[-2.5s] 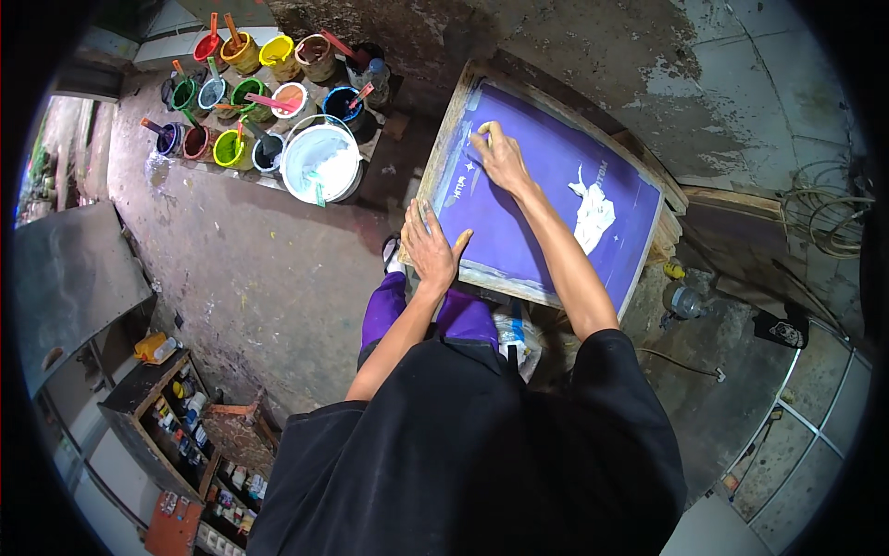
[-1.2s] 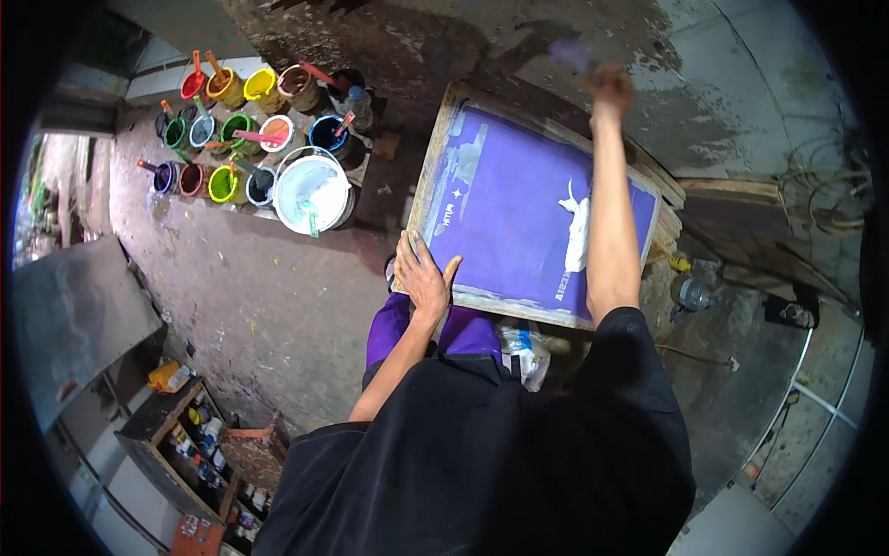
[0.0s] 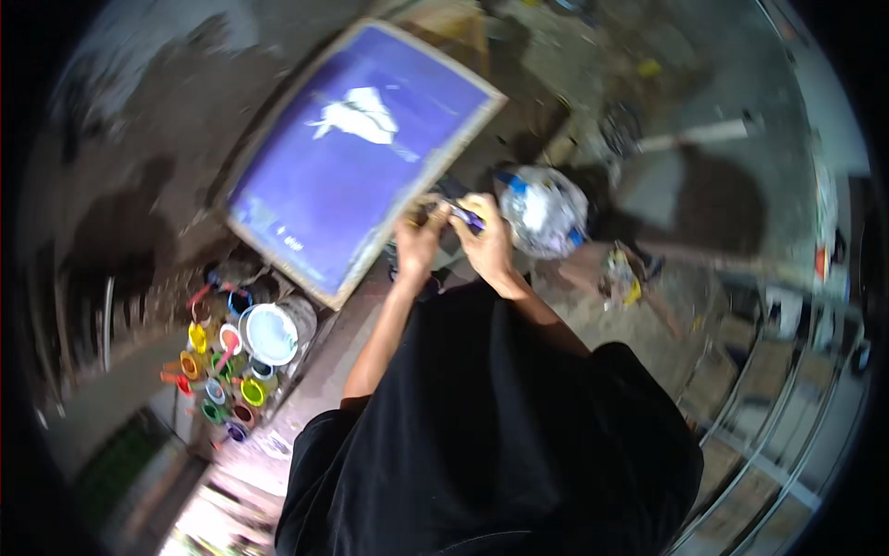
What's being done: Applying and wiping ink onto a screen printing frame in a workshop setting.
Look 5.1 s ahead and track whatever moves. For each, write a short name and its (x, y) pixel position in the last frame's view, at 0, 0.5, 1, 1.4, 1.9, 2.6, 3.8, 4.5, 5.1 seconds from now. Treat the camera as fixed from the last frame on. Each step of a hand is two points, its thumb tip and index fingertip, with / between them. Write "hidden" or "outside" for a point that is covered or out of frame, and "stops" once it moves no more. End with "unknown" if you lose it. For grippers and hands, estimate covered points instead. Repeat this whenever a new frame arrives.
white cloth rag: (360, 117) (360, 117) (360, 117) (360, 117) (360, 117) (348, 117) (320, 161) stops
purple-stained clear tape strip: (463, 214) (632, 291) (615, 280) hidden hidden hidden hidden hidden hidden
left hand: (443, 202)/(448, 205) (472, 221)/(464, 218) (329, 366)/(320, 363) (340, 374)/(340, 381) (383, 347)/(378, 346) (383, 128)/(361, 109) (336, 161)/(317, 147) stops
right hand: (452, 216)/(461, 203) (635, 284)/(636, 286) (604, 279)/(612, 282) (573, 281)/(577, 281) (609, 279)/(614, 282) (480, 139)/(478, 134) (424, 111)/(427, 100) (413, 108)/(415, 106) (430, 112)/(429, 100)

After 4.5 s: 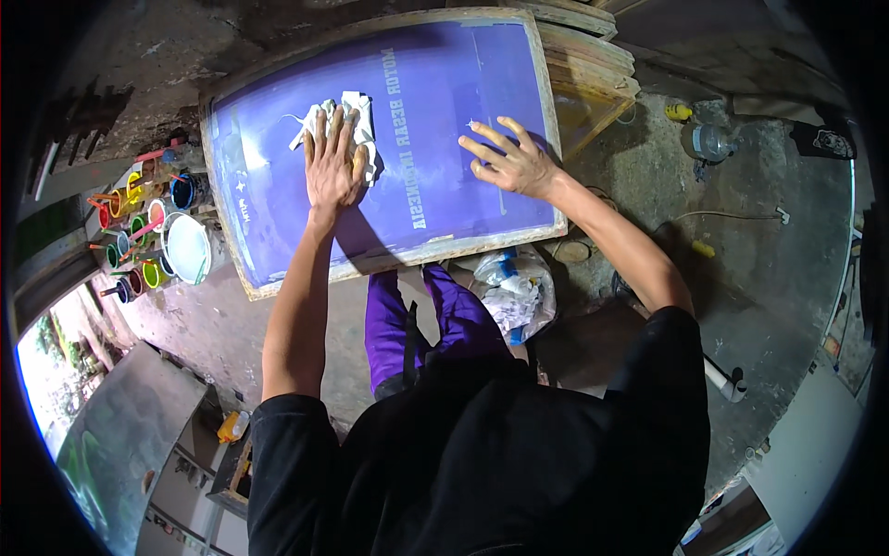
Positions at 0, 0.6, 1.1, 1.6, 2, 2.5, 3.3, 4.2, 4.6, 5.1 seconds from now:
right hand: (480, 165)/(485, 164) (493, 179)/(504, 169) (483, 169)/(492, 162) (497, 165)/(501, 161) (490, 166)/(496, 161) (491, 165)/(494, 162) (496, 123)/(495, 105) (500, 136)/(508, 116) (460, 181)/(490, 179) (454, 174)/(488, 177)

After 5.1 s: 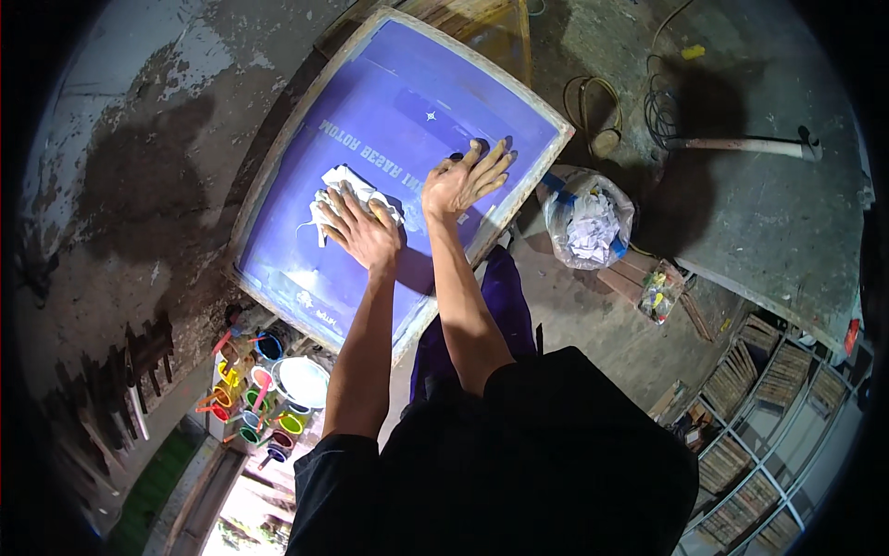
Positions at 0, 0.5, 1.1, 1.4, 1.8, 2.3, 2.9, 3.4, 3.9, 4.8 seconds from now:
right hand: (453, 164)/(478, 143) (453, 160)/(484, 140) (447, 162)/(476, 140) (453, 158)/(478, 141) (455, 155)/(478, 140) (473, 140)/(478, 142) (476, 140)/(483, 140) (474, 141)/(482, 141) stops

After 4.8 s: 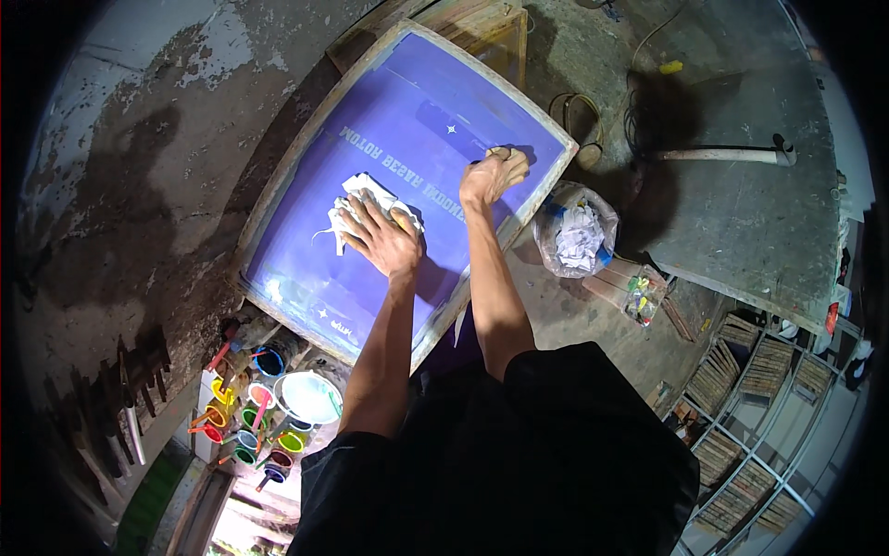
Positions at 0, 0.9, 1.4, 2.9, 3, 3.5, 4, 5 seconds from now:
white cloth rag: (372, 210) (377, 206) (378, 203) hidden (377, 201) (378, 199) (366, 212) (396, 219)
right hand: (484, 162)/(492, 156) (493, 163)/(500, 152) (495, 154)/(498, 152) (496, 148)/(498, 146) (494, 145)/(496, 144) (506, 153)/(492, 133) (495, 148)/(484, 146) (469, 147)/(465, 142)

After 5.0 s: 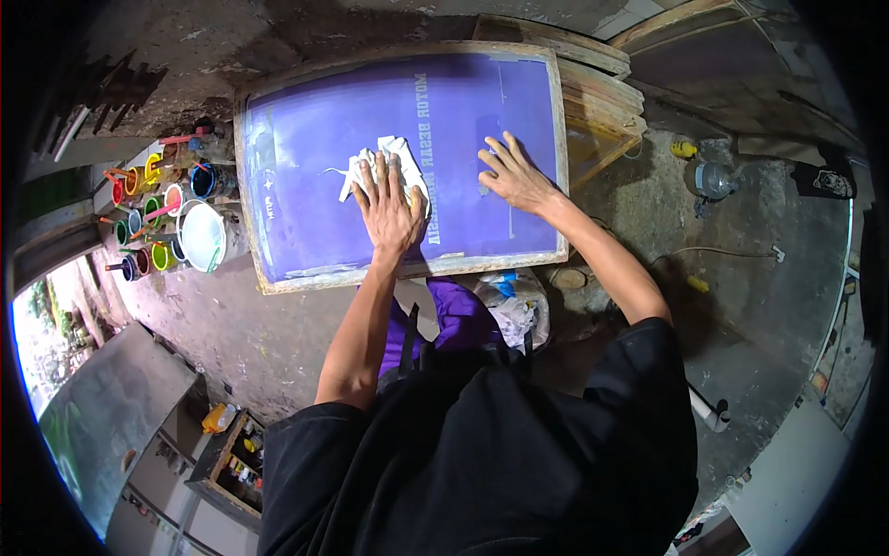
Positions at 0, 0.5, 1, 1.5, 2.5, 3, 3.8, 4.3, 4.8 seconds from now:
clear tape strip: (489, 157) (489, 157) (489, 142) (492, 147) (492, 144) (493, 136) (502, 100) hidden (571, 351)
right hand: (491, 177)/(492, 172) (497, 176)/(494, 177) (500, 161)/(494, 159) (489, 184)/(498, 175) (495, 161)/(497, 164) (500, 129)/(500, 132) (518, 78)/(511, 72) unknown

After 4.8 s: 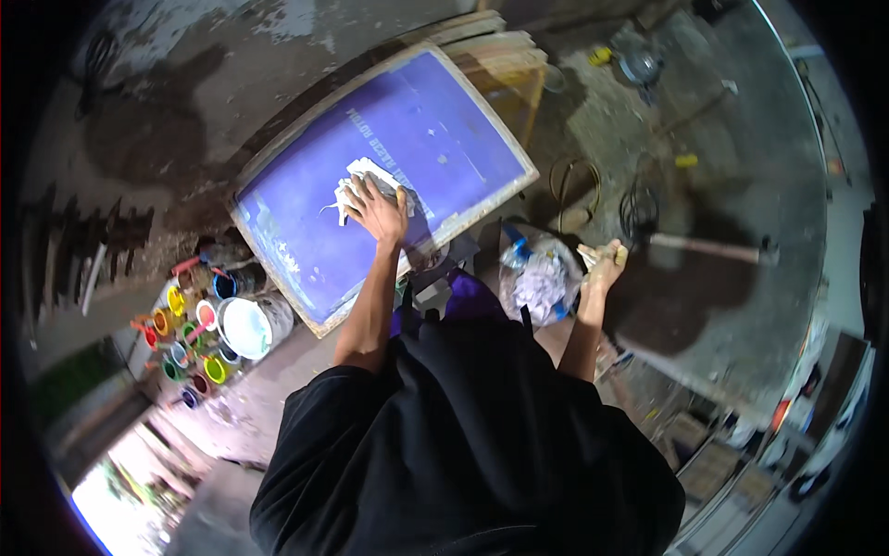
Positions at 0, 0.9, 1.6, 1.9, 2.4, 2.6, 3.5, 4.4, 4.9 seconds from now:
clear tape strip: (593, 254) (608, 410) hidden hidden hidden hidden hidden hidden hidden
left hand: (402, 188)/(366, 173) (352, 213)/(324, 201) (334, 290)/(313, 285) (367, 248)/(340, 238) (391, 203)/(358, 189) (395, 208)/(362, 193) unknown
right hand: (607, 238)/(605, 246) (613, 401)/(611, 403) (606, 372)/(603, 373) (602, 331)/(600, 329) (485, 158)/(483, 151) (441, 123)/(441, 114) (420, 126)/(431, 116) stops

